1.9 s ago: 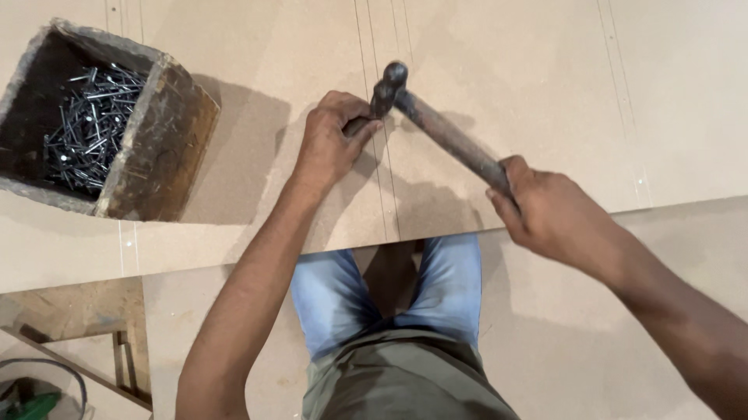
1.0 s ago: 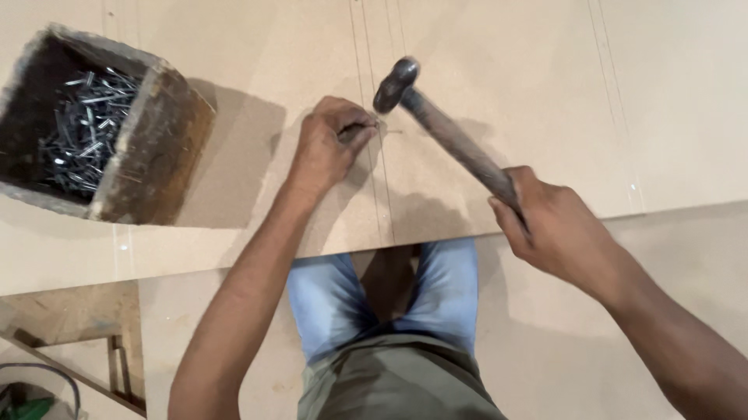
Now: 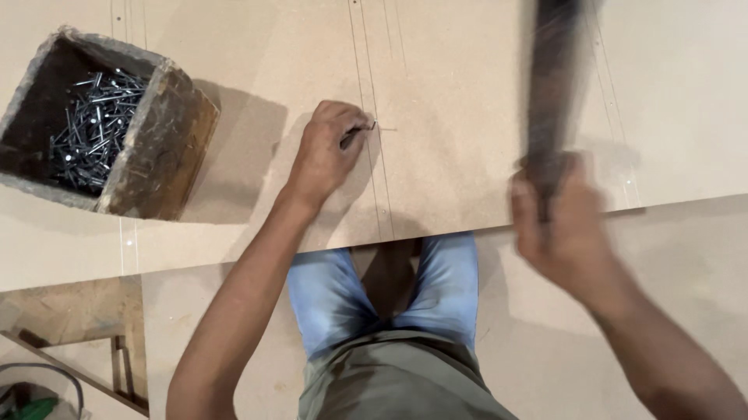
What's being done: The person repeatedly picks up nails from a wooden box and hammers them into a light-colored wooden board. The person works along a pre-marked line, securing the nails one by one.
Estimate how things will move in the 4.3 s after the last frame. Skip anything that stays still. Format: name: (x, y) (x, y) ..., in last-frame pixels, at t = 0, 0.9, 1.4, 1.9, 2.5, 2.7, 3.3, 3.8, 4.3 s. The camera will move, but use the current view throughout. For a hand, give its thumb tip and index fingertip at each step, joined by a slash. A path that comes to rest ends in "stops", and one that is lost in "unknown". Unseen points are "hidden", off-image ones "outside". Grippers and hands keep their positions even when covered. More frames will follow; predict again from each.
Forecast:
ball-peen hammer: (553, 76) (433, 146) (441, 140) (449, 124) (653, 116) (437, 146) (450, 117) (529, 98) (496, 100)
left hand: (361, 139)/(363, 127) (358, 257)/(361, 256) (368, 183)/(367, 171) (372, 189)/(371, 176) (384, 195)/(383, 180) (381, 194)/(379, 179) (372, 192)/(370, 176) (380, 206)/(379, 188) (382, 201)/(380, 183)
right hand: (503, 185)/(523, 169) (479, 205)/(491, 189) (479, 199)/(493, 180) (492, 206)/(509, 185) (524, 190)/(537, 182) (471, 203)/(483, 182) (486, 203)/(503, 179) (488, 202)/(506, 185) (473, 206)/(492, 189)

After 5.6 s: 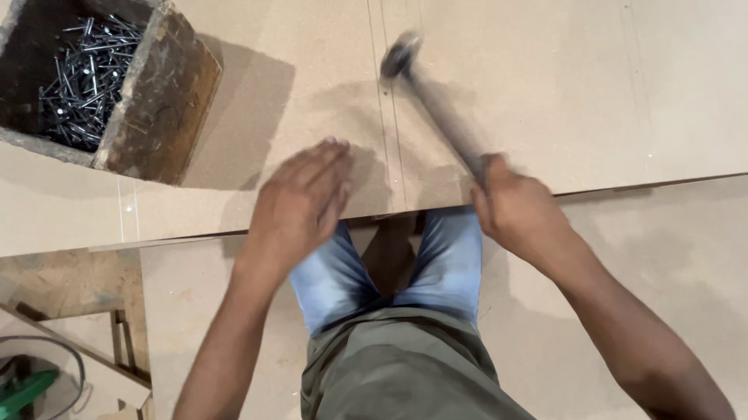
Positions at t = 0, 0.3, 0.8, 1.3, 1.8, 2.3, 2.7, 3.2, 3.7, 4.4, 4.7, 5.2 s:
ball-peen hammer: (442, 117) (456, 89) (450, 88) (470, 76) (438, 89) (428, 71) (436, 65) (441, 53) (446, 14) (454, 7) stops
left hand: (346, 191)/(353, 163) (348, 175)/(352, 142) (349, 173)/(352, 140) (350, 172)/(352, 138) (330, 162)/(329, 132) (135, 83)/(132, 68) (130, 95)/(139, 78) (61, 38)/(72, 33) (358, 12)/outside (390, 18)/(389, 17) (392, 20)/(389, 19) (391, 24)/(384, 20)
right hand: (477, 183)/(495, 147) (473, 182)/(491, 120) (472, 181)/(485, 120) (472, 179)/(479, 121) (454, 146)/(468, 82) (424, 110)/(421, 107) (426, 100)/(423, 98) (429, 93)/(424, 90) (435, 34)/(437, 45) (443, 31)/(439, 35) stops

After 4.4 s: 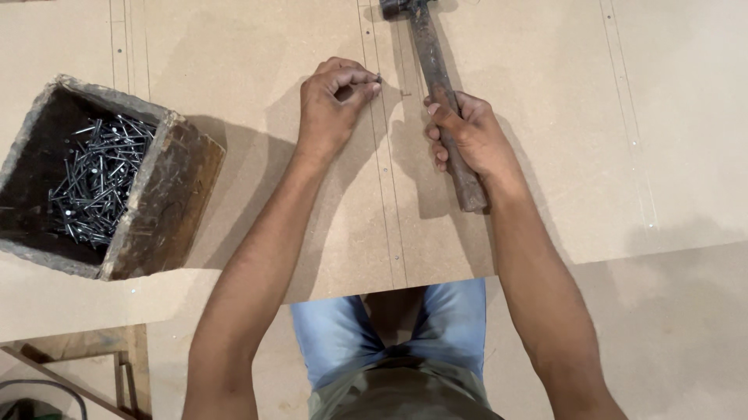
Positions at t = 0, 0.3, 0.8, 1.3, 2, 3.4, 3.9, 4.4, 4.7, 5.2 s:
ball-peen hammer: (439, 84) (439, 84) (439, 83) (438, 76) (437, 78) (434, 80) (498, 66) (499, 94) (494, 96) (489, 97)
right hand: (429, 108)/(426, 109) (428, 105)/(426, 108) (427, 105)/(428, 109) (428, 107)/(429, 111) (427, 108)/(428, 111) (425, 109)/(428, 114) (487, 118)/(494, 118) (508, 158)/(514, 152) stops

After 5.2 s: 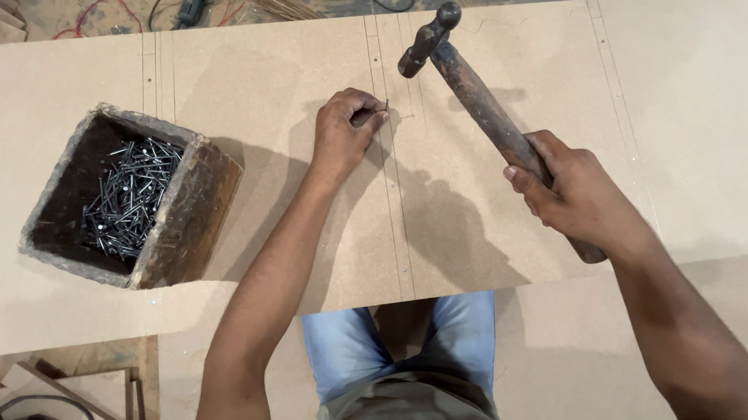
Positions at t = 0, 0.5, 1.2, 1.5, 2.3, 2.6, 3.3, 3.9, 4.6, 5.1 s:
ball-peen hammer: (491, 117) (506, 90) (489, 108) (508, 93) (477, 104) (461, 119) (485, 95) (460, 121) (476, 97) (453, 128)
right hand: (506, 171)/(515, 166) (520, 150)/(537, 131) (511, 161)/(529, 148) (520, 151)/(538, 126) (497, 163)/(516, 156) (491, 172)/(512, 163) (505, 163)/(527, 150) (496, 179)/(513, 160) (496, 173)/(515, 161) (484, 181)/(503, 164)

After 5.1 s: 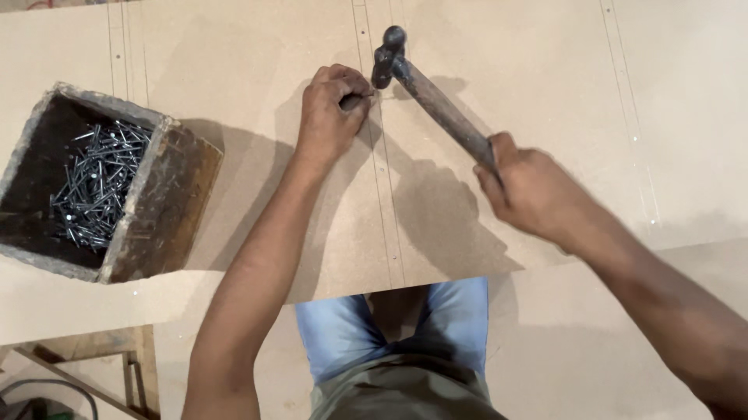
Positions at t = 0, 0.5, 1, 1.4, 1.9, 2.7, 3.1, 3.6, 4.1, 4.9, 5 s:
ball-peen hammer: (446, 113) (455, 106) (490, 77) (466, 91) (556, 95) (558, 92) (548, 101) (484, 96) (434, 138) (441, 123) (443, 114)
steel nail: (373, 93) (373, 101) (374, 141) stops
left hand: (368, 102)/(366, 96) (366, 101)/(362, 95) (333, 138)/(337, 121) (327, 152)/(335, 130) (325, 153)/(332, 132) (377, 257)/(380, 239) (369, 249)/(373, 244) (374, 217)/(374, 209) (375, 220)/(368, 203) (348, 258)/(348, 224) (346, 257)/(344, 221)
right hand: (479, 168)/(499, 150) (489, 167)/(506, 148) (498, 152)/(521, 129) (486, 162)/(506, 143) (500, 151)/(524, 135) (511, 162)/(536, 141) (508, 175)/(532, 153) (485, 182)/(504, 159) (469, 187)/(486, 169) (472, 184)/(489, 161) (475, 180)/(492, 157)

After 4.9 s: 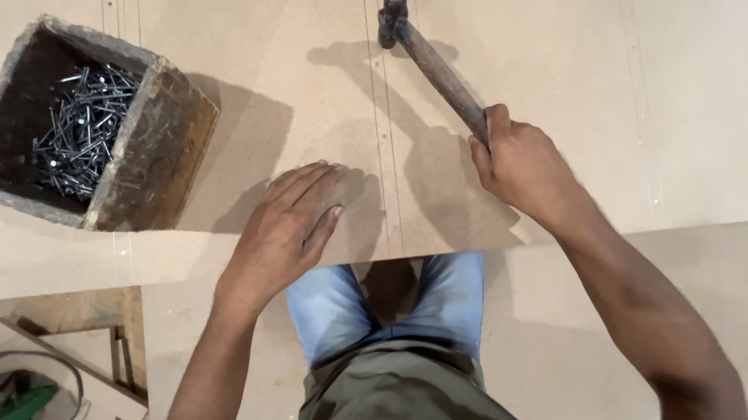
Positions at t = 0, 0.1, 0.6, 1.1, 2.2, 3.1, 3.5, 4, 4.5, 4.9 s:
ball-peen hammer: (444, 79) (447, 68) (480, 69) (429, 115) (466, 86) (487, 86) (578, 87) (367, 95) (344, 67) (341, 73)
wooden box of nails: (103, 128) (103, 128) (103, 128) (103, 128) (348, 87) (442, 73) stops
left hand: (342, 210)/(343, 173) (340, 210)/(340, 171) (333, 207)/(334, 168) (291, 179)/(274, 142) (342, 67)/(352, 57) outside (252, 7)/(254, 3) (252, 95)/(249, 92) (254, 96)/(254, 91) (257, 100)/(257, 94)
right hand: (474, 146)/(492, 121) (477, 140)/(496, 115) (477, 136)/(497, 117) (426, 149)/(432, 158) (453, 114)/(451, 122) (474, 107)/(467, 117) (551, 107)/(549, 111) (363, 131)/(361, 124) (335, 83)/(338, 92) (329, 85)/(334, 94)

